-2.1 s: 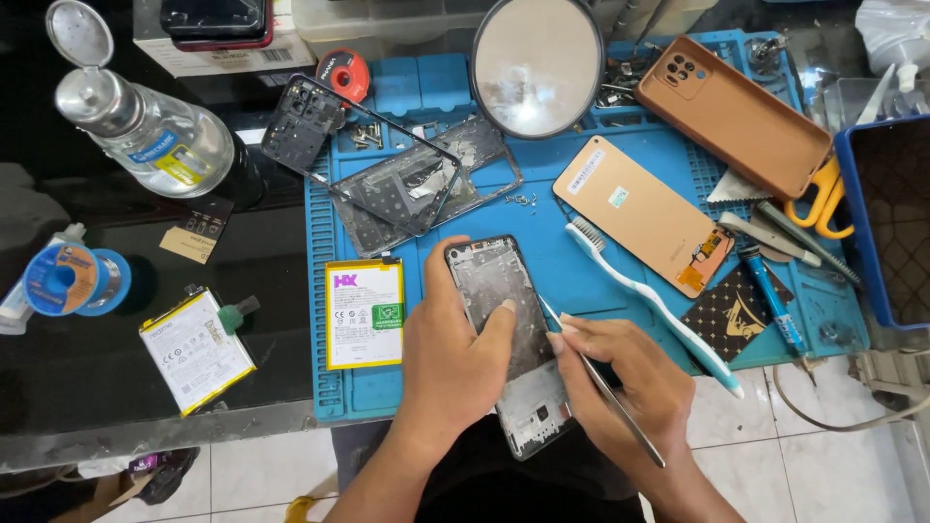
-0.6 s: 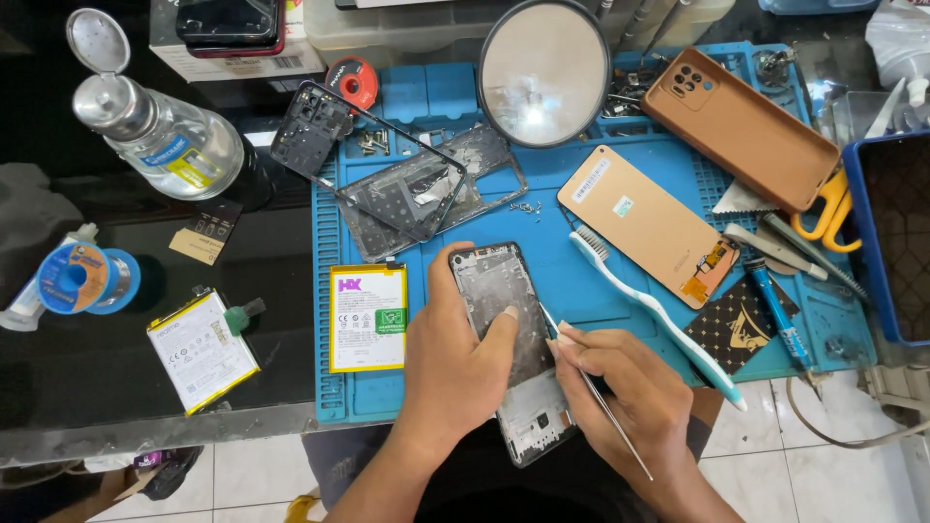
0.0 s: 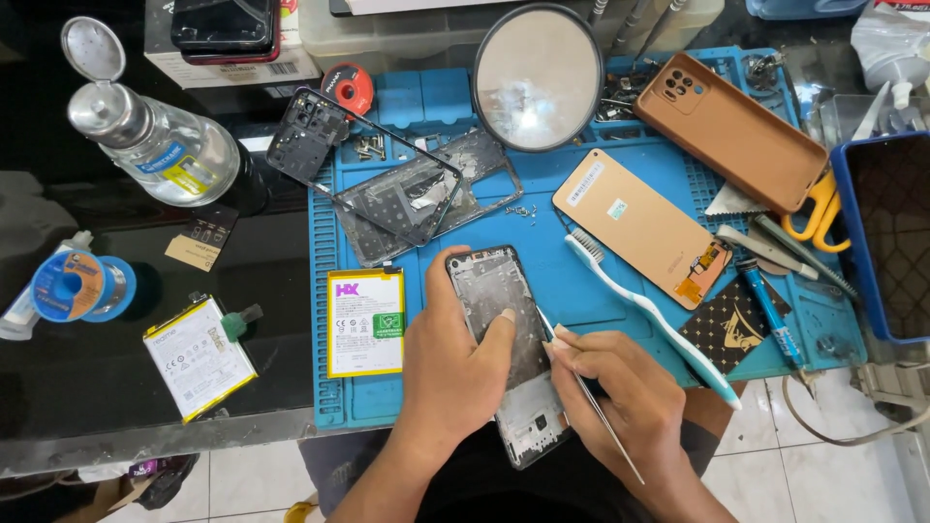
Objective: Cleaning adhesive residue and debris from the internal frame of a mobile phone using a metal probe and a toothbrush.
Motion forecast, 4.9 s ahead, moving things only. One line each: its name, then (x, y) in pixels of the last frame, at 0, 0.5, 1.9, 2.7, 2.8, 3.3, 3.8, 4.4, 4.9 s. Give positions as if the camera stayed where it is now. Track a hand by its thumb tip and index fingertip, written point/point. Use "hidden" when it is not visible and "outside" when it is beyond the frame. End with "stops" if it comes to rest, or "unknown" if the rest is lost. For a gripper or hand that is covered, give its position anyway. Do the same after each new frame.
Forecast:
thin metal probe: (590, 397) (585, 383) (591, 393) (586, 375) (579, 358) (573, 342) (581, 336) (578, 337) (571, 329)
right hand: (549, 354)/(564, 365) (542, 341)/(556, 347) (549, 351)/(559, 355) (545, 336)/(551, 332) (539, 320)/(543, 313) (533, 304)/(539, 297) (534, 307)/(542, 296) (533, 300)/(539, 296) (531, 294)/(533, 286)

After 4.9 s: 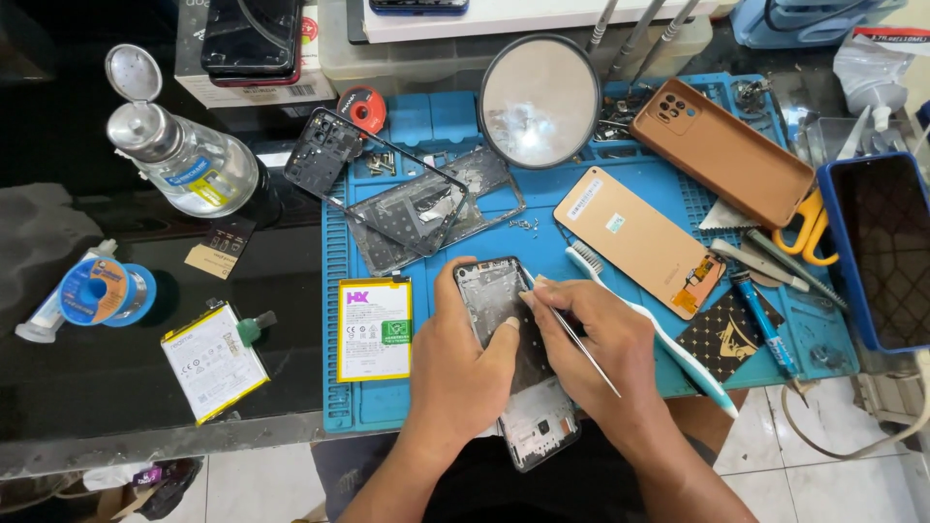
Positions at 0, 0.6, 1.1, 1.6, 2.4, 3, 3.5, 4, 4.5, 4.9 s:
thin metal probe: (571, 334) (576, 339) (574, 341) (595, 346) (579, 338) (594, 342) (598, 346) (583, 350) stops
left hand: (504, 322)/(479, 266) (505, 322)/(480, 266) (505, 322)/(480, 266) (506, 322)/(478, 264) (504, 319)/(470, 251) (515, 314)/(481, 269) (514, 316)/(483, 281) (517, 311)/(482, 281) (511, 307)/(483, 282) (509, 304)/(482, 281)
right hand: (533, 301)/(535, 293) (533, 303)/(539, 299) (534, 305)/(539, 303) (550, 300)/(567, 305) (536, 305)/(543, 301) (545, 301)/(553, 301) (548, 315)/(555, 307) (543, 312)/(551, 317) (542, 311)/(549, 311) (539, 307)/(549, 303)

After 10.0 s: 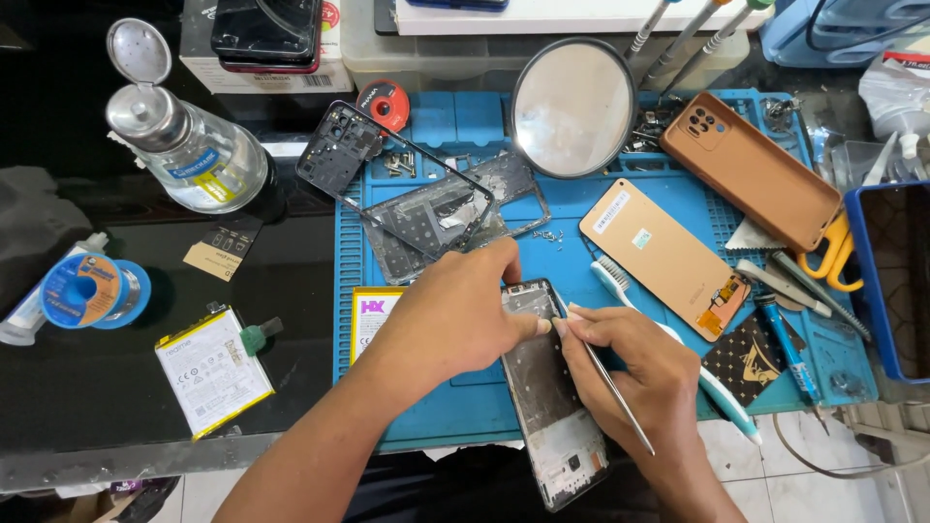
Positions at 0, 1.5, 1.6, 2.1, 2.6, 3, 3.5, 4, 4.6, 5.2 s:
thin metal probe: (603, 373) (604, 370) (601, 369) (624, 377) (632, 429) (633, 426) (727, 416) (785, 389) (807, 488) (739, 420)
white and teal toothbrush: (677, 341) (681, 345) (686, 336) (721, 308) (721, 308) (721, 308) (721, 308) (720, 307) (679, 419) (642, 344)
right hand: (561, 328)/(574, 335) (603, 339)/(555, 287) (596, 339)/(556, 289) (622, 352)/(577, 320) (614, 423)/(577, 346) (634, 403)/(577, 346) (706, 372)/(641, 322) (754, 335)/(758, 295) (745, 463)/(694, 395) (691, 390)/(652, 328)

